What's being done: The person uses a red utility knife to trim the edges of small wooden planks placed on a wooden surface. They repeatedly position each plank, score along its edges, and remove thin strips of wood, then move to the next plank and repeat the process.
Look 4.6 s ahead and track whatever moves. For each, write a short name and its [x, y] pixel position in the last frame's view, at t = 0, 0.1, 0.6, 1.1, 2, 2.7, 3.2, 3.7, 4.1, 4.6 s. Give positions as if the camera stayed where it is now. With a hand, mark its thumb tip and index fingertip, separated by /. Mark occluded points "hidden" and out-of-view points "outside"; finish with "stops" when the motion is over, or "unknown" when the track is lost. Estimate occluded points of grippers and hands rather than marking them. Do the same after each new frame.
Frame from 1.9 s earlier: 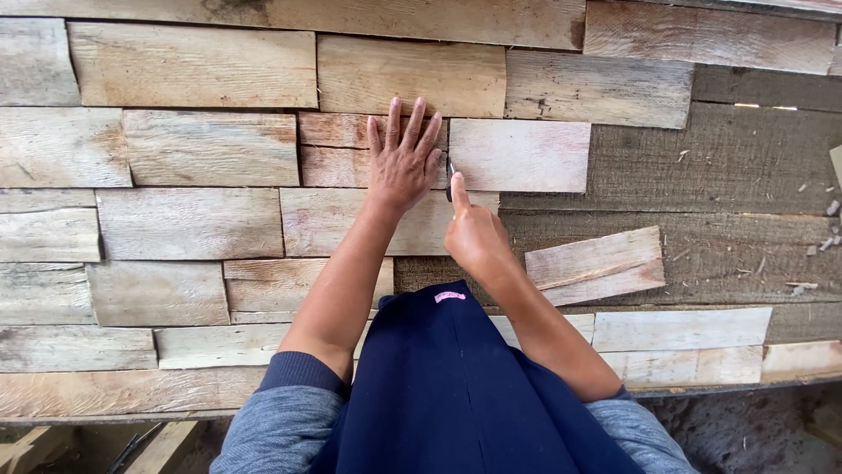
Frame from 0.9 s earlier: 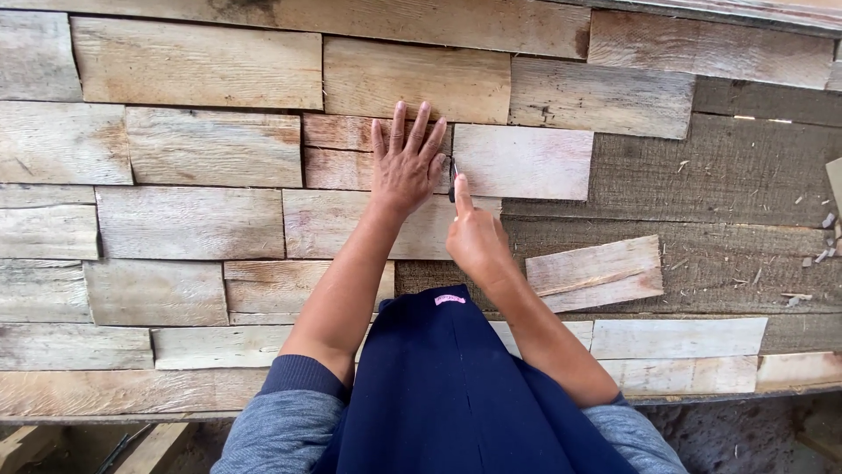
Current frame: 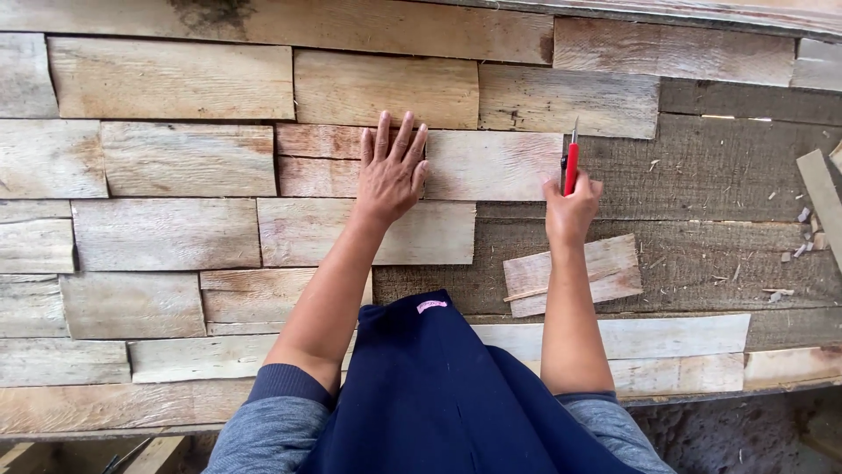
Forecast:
red utility knife: [571, 165] [569, 164] [563, 165] [584, 198] [560, 256] [641, 242] [565, 260] [528, 269] stops
short pinkish wooden plank with rough end: [579, 274] [579, 274] [579, 274] [579, 274] [565, 278] [576, 275] [487, 294] [446, 301] [442, 299] [439, 294]
left hand: [427, 164]/[427, 128] [427, 164]/[427, 128] [429, 165]/[426, 127] [457, 214]/[464, 174] [498, 284]/[495, 261] [494, 265]/[485, 244] [494, 327]/[505, 308] [467, 341]/[468, 337] [462, 342]/[466, 335] [465, 339]/[457, 339]
right hand: [549, 185]/[569, 172] [545, 184]/[566, 173] [540, 182]/[562, 171] [565, 203]/[574, 211] [578, 266]/[574, 258] [620, 258]/[627, 249] [540, 273]/[547, 266] [508, 282]/[515, 275] stops

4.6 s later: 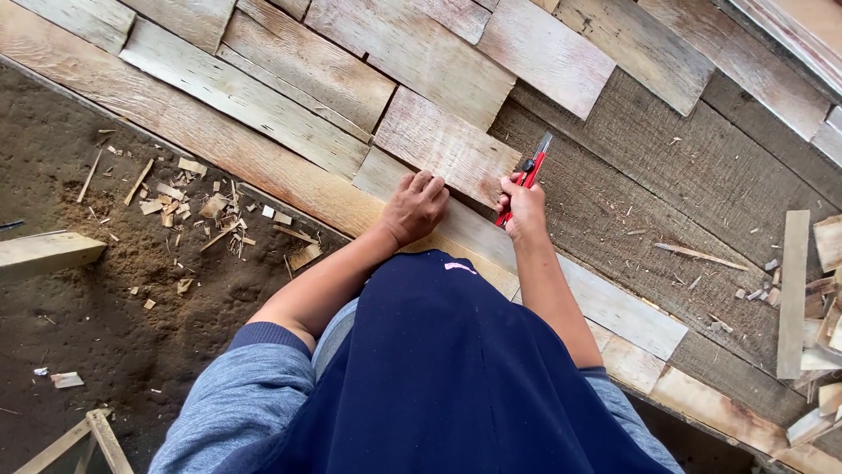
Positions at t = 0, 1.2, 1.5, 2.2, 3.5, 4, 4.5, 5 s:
red utility knife: [528, 176] [528, 156] [520, 142] [512, 154] [528, 134] [518, 99] stops
left hand: [446, 202]/[440, 198] [441, 144]/[441, 110] [433, 96]/[426, 62] [479, 69]/[485, 31] [479, 72]/[492, 39] stops
right hand: [503, 180]/[512, 178] [513, 167]/[519, 170] [507, 155]/[515, 152] [507, 164]/[515, 152] [506, 142]/[508, 153] [493, 109]/[498, 113] stops

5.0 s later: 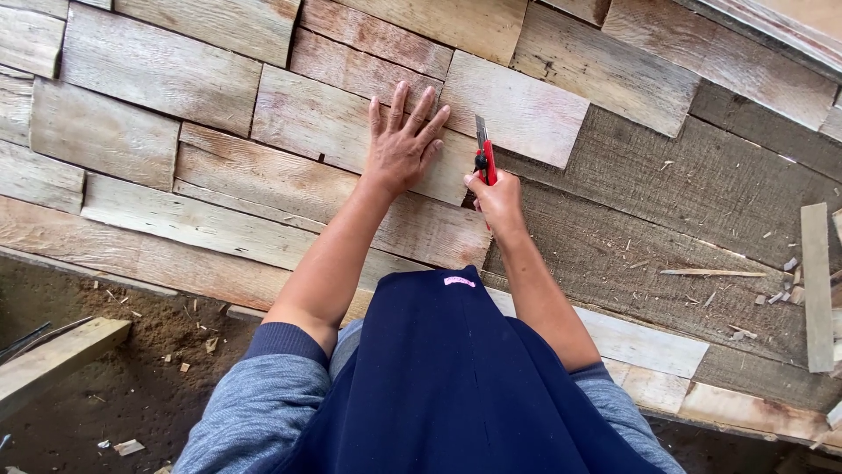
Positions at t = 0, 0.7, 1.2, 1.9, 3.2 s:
red utility knife: [487, 162] [487, 163] [510, 185] [505, 227] [504, 259]
left hand: [442, 143]/[449, 107] [443, 143]/[450, 108] [445, 165]/[451, 125] [430, 256]/[422, 219] [433, 259]/[426, 223]
right hand: [465, 180]/[470, 180] [466, 179]/[472, 181] [482, 198]/[491, 199] [489, 257]/[498, 239] [487, 280]/[498, 265]

